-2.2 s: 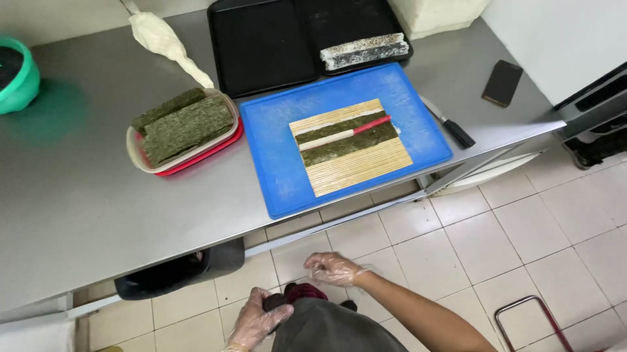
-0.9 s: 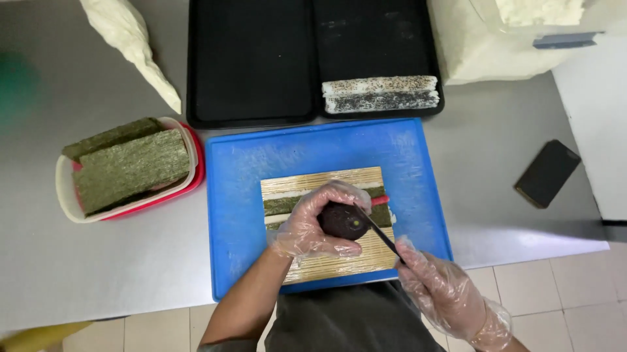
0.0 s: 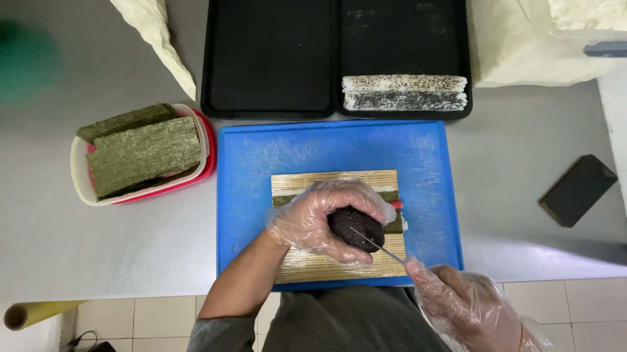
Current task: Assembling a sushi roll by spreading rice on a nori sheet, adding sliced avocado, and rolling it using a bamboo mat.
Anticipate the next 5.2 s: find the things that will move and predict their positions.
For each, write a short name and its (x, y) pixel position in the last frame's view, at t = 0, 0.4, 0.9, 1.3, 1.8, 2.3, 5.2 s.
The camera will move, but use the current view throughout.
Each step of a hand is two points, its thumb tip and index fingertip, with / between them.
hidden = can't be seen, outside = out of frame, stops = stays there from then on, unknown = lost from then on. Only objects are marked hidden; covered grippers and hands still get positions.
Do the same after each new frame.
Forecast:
black-handled knife: (388, 252) (389, 250) (387, 221) (366, 218) (381, 195) (372, 185) (459, 176)
avocado: (356, 229) (369, 233) (372, 211) (338, 194) (350, 185) (354, 189) hidden
left hand: (368, 267)/(384, 219) (382, 273)/(398, 227) (374, 236)/(390, 192) (341, 196)/(345, 172) (341, 178)/(365, 160) (350, 200)/(364, 165) unknown
right hand: (424, 292)/(417, 262) (422, 288)/(414, 262) (396, 271)/(400, 233) (389, 265)/(386, 231) (394, 242)/(396, 205) (381, 232)/(383, 195) (382, 138)/(404, 111)

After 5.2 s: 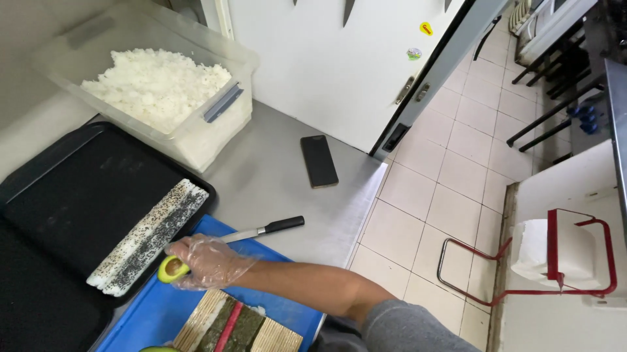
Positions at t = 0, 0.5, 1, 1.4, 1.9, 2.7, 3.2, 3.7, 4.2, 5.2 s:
avocado: hidden outside outside outside (183, 332) outside outside outside outside outside
right hand: (173, 287)/(165, 252) (183, 339)/(188, 349) outside outside (164, 302)/(171, 316) (163, 350)/(158, 343) (168, 344)/(186, 350) (181, 309)/(201, 349) (168, 324)/outside (171, 345)/outside

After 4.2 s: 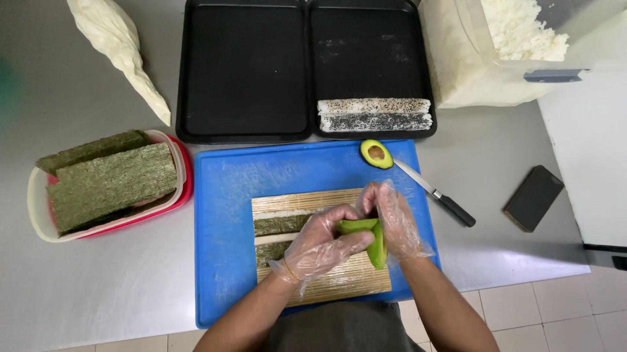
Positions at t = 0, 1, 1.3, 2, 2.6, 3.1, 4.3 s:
avocado: (373, 242) (372, 233) (376, 240) (364, 228) (348, 224) (272, 267) (244, 259)
avocado peel: hidden hidden hidden hidden (326, 220) (128, 314) hidden
left hand: (366, 233)/(364, 230) (366, 234)/(357, 222) (360, 231)/(350, 234) (359, 222)/(343, 227) (316, 207)/(315, 227) (99, 317)/(114, 317) (216, 235)/(266, 234)
right hand: (385, 183)/(362, 212) (370, 196)/(360, 207) (377, 203)/(361, 221) (360, 192)/(343, 211) (355, 181)/(336, 207) (281, 258)/(248, 255) (304, 232)/(301, 205)

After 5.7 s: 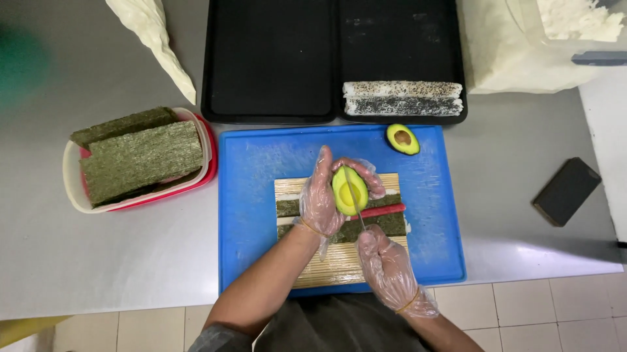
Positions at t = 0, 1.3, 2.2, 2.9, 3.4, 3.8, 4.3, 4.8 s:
black-handled knife: (361, 217) (346, 189) (351, 196) (362, 187) (344, 201) (344, 200) (410, 193) (436, 194)
avocado: (349, 191) (338, 166) (345, 168) (326, 166) (330, 167) (335, 167) (347, 178) hidden
left hand: (325, 148)/(367, 176) (312, 139)/(346, 147) (319, 138)/(353, 150) (331, 155)/(343, 119) (304, 128)/(352, 128) (307, 131)/(356, 130) (357, 178)/(357, 173) (381, 225)/(387, 201)
right hand: (359, 237)/(364, 253) (350, 207)/(351, 206) (353, 207)/(352, 213) (370, 196)/(361, 216) (359, 206)/(351, 217) (347, 215)/(344, 223) (407, 210)/(411, 222) (382, 215)/(390, 204)

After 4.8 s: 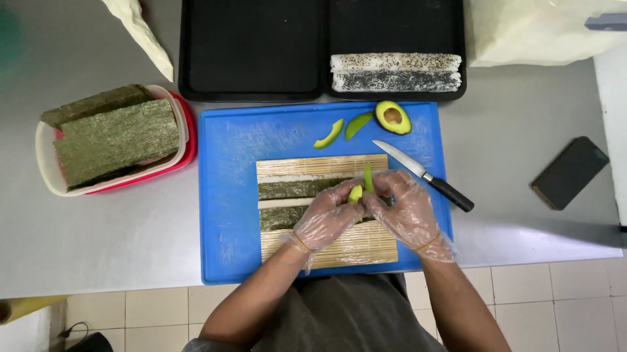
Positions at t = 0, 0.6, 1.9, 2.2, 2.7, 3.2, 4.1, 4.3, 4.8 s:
avocado slice: (368, 179) (371, 207) (367, 200) (378, 197) stops
avocado slice: (355, 194) hidden (340, 204) (309, 211) (262, 223) (258, 209) (272, 205) stops
avocado slice: (330, 136) (330, 136) (330, 136) (330, 136) (330, 136) (330, 136) (330, 136) (324, 142) (314, 210)
left hand: (363, 208)/(371, 182) (343, 200)/(349, 192) (344, 213)/(352, 184) (331, 245)/(322, 208) (258, 208)/(262, 203) (258, 202)/(262, 196) (295, 203)/(291, 191) stops
right hand: (366, 197)/(375, 186) (381, 215)/(384, 189) (362, 209)/(362, 189) (323, 225)/(322, 213) (288, 228)/(287, 220) (277, 211)/(279, 192) (337, 149)/(338, 139) (340, 150)/(332, 135) (328, 213)/(331, 203)

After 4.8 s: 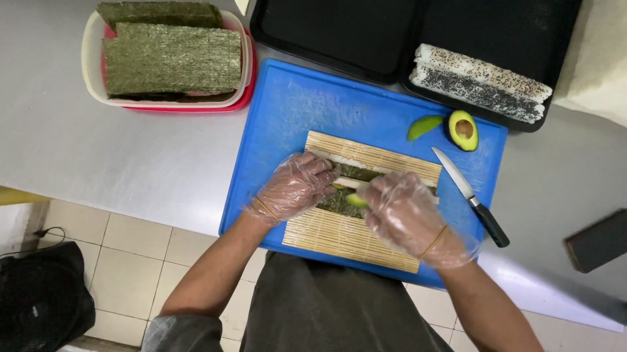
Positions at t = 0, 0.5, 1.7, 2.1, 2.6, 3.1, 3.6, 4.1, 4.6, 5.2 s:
black-handled knife: (471, 198) (471, 198) (471, 198) (471, 201) (425, 215) (425, 217) (464, 221) (457, 200) stops
peeled avocado wedge: (424, 126) (424, 126) (381, 158) (377, 167) (406, 174) (415, 179) (396, 198) (377, 221) hidden hidden
avocado slice: (357, 200) (354, 194) (375, 196) (375, 196) (375, 196) (375, 196) (375, 196) (375, 196) hidden hidden
avocado slice: hidden hidden hidden hidden hidden hidden (431, 189) (404, 211) (384, 204) (392, 200)
red and white crab stick: (411, 193) (411, 193) (411, 193) (411, 193) (411, 193) (411, 193) (411, 193) (411, 193) (411, 193) (398, 196)
left hand: (338, 189)/(336, 176) (339, 199)/(338, 178) (371, 141)/(387, 139) (377, 132)/(407, 155) (418, 139)/(453, 159) (427, 148)/(458, 170) (428, 173)/(437, 171) (395, 237)/(409, 198) (374, 210)/(381, 177) (378, 206)/(387, 183)
right hand: (367, 208)/(373, 198) (357, 211)/(365, 178) (407, 150)/(420, 119) (473, 226)/(486, 212) (405, 230)/(400, 228) (416, 229)/(405, 232) (453, 228)/(438, 245) (390, 221)/(401, 216) (386, 213)/(392, 197) (387, 206)/(392, 187)

